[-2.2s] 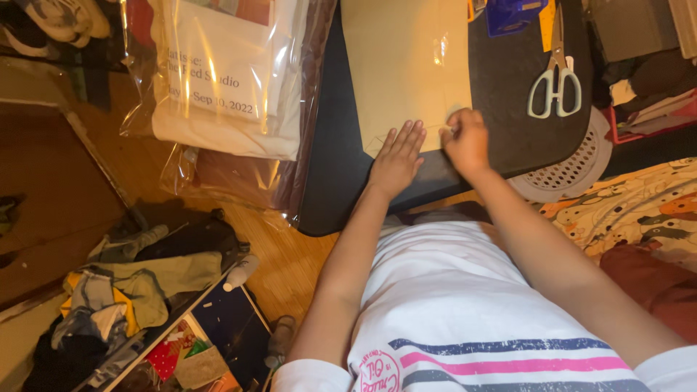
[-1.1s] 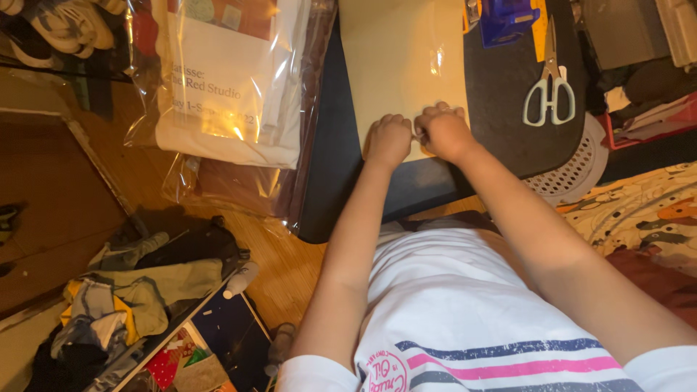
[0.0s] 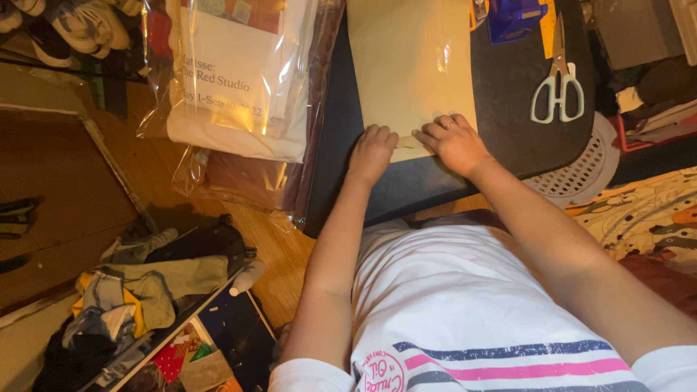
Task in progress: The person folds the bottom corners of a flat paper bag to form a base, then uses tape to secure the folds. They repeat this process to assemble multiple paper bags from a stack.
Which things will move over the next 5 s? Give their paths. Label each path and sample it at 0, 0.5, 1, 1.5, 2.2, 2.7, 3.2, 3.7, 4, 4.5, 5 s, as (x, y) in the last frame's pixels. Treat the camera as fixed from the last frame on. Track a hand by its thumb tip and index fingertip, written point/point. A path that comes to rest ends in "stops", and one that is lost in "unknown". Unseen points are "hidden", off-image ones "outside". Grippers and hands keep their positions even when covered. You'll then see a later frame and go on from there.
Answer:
brown paper bag: (411, 63) (413, 62) (407, 59) (407, 59) (414, 54) (406, 25) stops
left hand: (389, 146)/(390, 144) (423, 160)/(416, 130) (422, 166)/(415, 136) (422, 168)/(417, 135) (446, 174)/(448, 139) (445, 178)/(439, 144) (438, 159)/(424, 126) (455, 51)/(462, 58) (471, 27)/(472, 51) (450, 38)/(437, 33) (403, 130)/(408, 127)
right hand: (430, 144)/(416, 132) (438, 150)/(421, 129) (427, 161)/(419, 132) (472, 133)/(460, 102) (459, 127)/(468, 131) (445, 147)/(443, 128) (452, 141)/(464, 112) (487, 12)/(483, 16) (492, 35)/(492, 39) (472, 85)/(469, 86) (427, 138)/(432, 133)

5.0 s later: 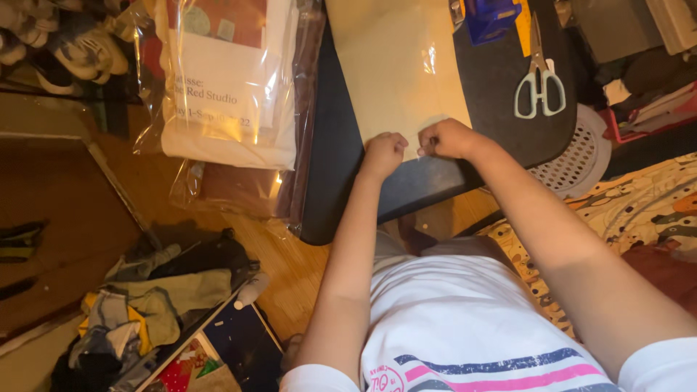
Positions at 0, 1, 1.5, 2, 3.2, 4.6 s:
brown paper bag: (396, 65) (401, 70) (384, 53) (384, 53) (384, 53) (380, 59)
left hand: (397, 148)/(402, 145) (413, 171)/(414, 156) (440, 94)/(439, 94) (478, 40)/(475, 60) (483, 52)/(470, 67) (440, 124)/(439, 97)
right hand: (422, 155)/(426, 150) (447, 151)/(452, 136) (499, 17)/(503, 17) (493, 46)/(490, 49) (477, 81)/(507, 60) (450, 116)/(445, 114)

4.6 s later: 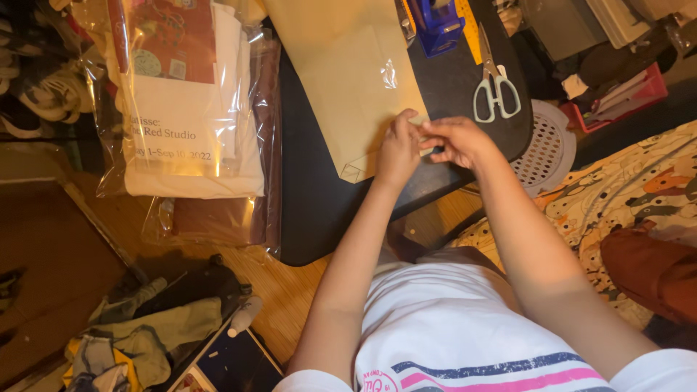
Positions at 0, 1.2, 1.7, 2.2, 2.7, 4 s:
brown paper bag: (348, 76) (356, 74) (362, 72) (369, 73) (369, 73) (357, 83)
left hand: (414, 136)/(411, 111) (416, 147)/(388, 111) (374, 140)/(370, 134) (367, 159)/(364, 157) (361, 161)/(351, 159) (286, 35)/(301, 19)
right hand: (424, 127)/(419, 124) (420, 147)/(439, 146) (426, 130)/(428, 127) (368, 150)/(372, 155) (371, 160)/(380, 146) (244, 49)/(267, 40)

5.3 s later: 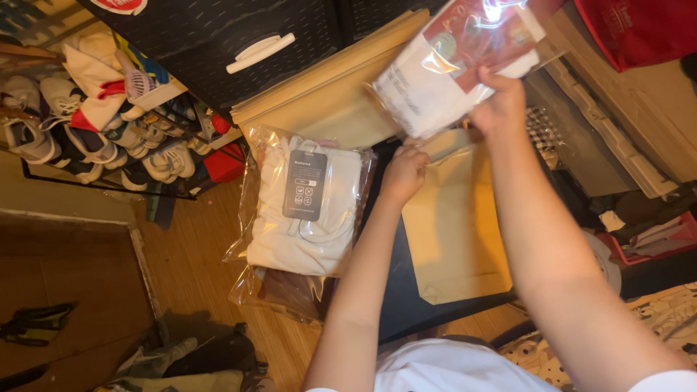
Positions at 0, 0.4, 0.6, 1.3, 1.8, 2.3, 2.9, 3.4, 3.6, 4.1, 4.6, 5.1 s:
brown paper bag: (455, 218) (454, 220) (453, 229) (441, 209) (477, 221) (449, 218) (418, 154) (435, 166) (442, 157) (460, 154) (473, 162) (472, 154)
plastic-wrapped white Matisse print shirt: (462, 63) (480, 70) (471, 88) (463, 108) (462, 84) hidden hidden hidden hidden hidden hidden hidden
left hand: (423, 166)/(427, 162) (421, 163)/(430, 151) (426, 161)/(424, 158) (425, 141)/(426, 133) (416, 134)/(412, 127) (423, 132)/(422, 127) (391, 116)/(371, 72) (380, 145)/(374, 129) (385, 146)/(378, 120) (405, 151)/(401, 129) (417, 146)/(418, 139) (400, 127)/(415, 130)
right hand: (482, 73)/(475, 53) (510, 75)/(496, 47) (496, 87)/(489, 59) (501, 160)/(504, 79) (568, 102)/(598, 10) (546, 116)/(513, 96) (452, 152)/(456, 117) (479, 152)/(488, 111) (474, 158)/(475, 124) (508, 154)/(511, 122) (516, 156)/(521, 125) (530, 136)/(544, 137)

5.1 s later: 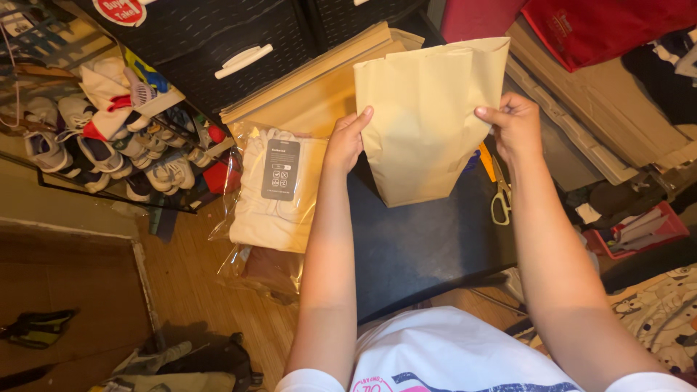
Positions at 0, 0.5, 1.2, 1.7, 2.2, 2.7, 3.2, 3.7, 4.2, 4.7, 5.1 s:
brown paper bag: (427, 126) (419, 130) (424, 140) (429, 146) (424, 171) (427, 167) (427, 163) (425, 166) stops
left hand: (367, 111)/(381, 114) (380, 128)/(380, 119) (385, 121)/(387, 117) (381, 120)/(384, 114) (365, 130)/(372, 132) (381, 131)/(375, 117) (372, 124)/(369, 124) (414, 120)/(411, 113) (397, 132)/(389, 127) (372, 127)/(369, 117) (378, 133)/(379, 126)
right hand: (479, 110)/(491, 109) (471, 130)/(476, 112) (462, 122)/(459, 107) (467, 122)/(468, 102) (496, 119)/(494, 121) (475, 108)/(477, 106) (473, 101)/(479, 98) (468, 112)/(478, 102) (429, 102)/(453, 112) (460, 116)/(467, 100) (465, 127)/(464, 113)

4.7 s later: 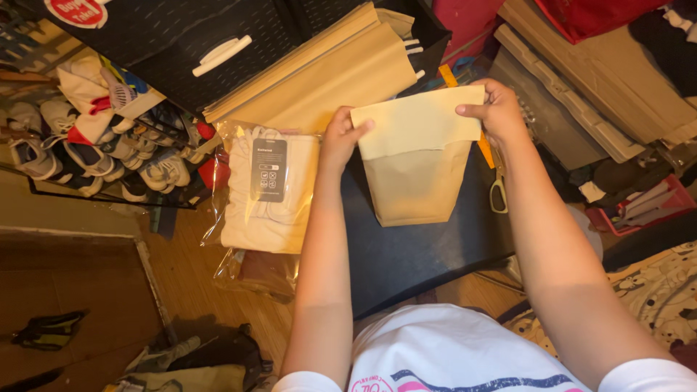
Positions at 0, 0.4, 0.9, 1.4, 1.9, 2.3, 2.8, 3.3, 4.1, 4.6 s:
brown paper bag: (417, 158) (417, 162) (418, 172) (421, 172) (417, 174) (427, 173) (431, 174) (422, 185) (413, 249) (433, 243)
left hand: (366, 123)/(362, 112) (372, 129)/(373, 121) (360, 143)/(368, 141) (378, 134)/(384, 131) (407, 125)/(392, 117) (428, 128)/(416, 120) (430, 125)/(412, 124) (401, 134)/(380, 133) (436, 179)/(414, 176) (458, 226)/(466, 201)
right hand: (456, 109)/(463, 93) (461, 120)/(460, 105) (475, 119)/(478, 119) (472, 120)/(473, 116) (464, 129)/(458, 127) (473, 122)/(475, 123) (433, 109)/(452, 119) (437, 119)/(451, 126) (462, 217)/(473, 214) (499, 213)/(504, 206)

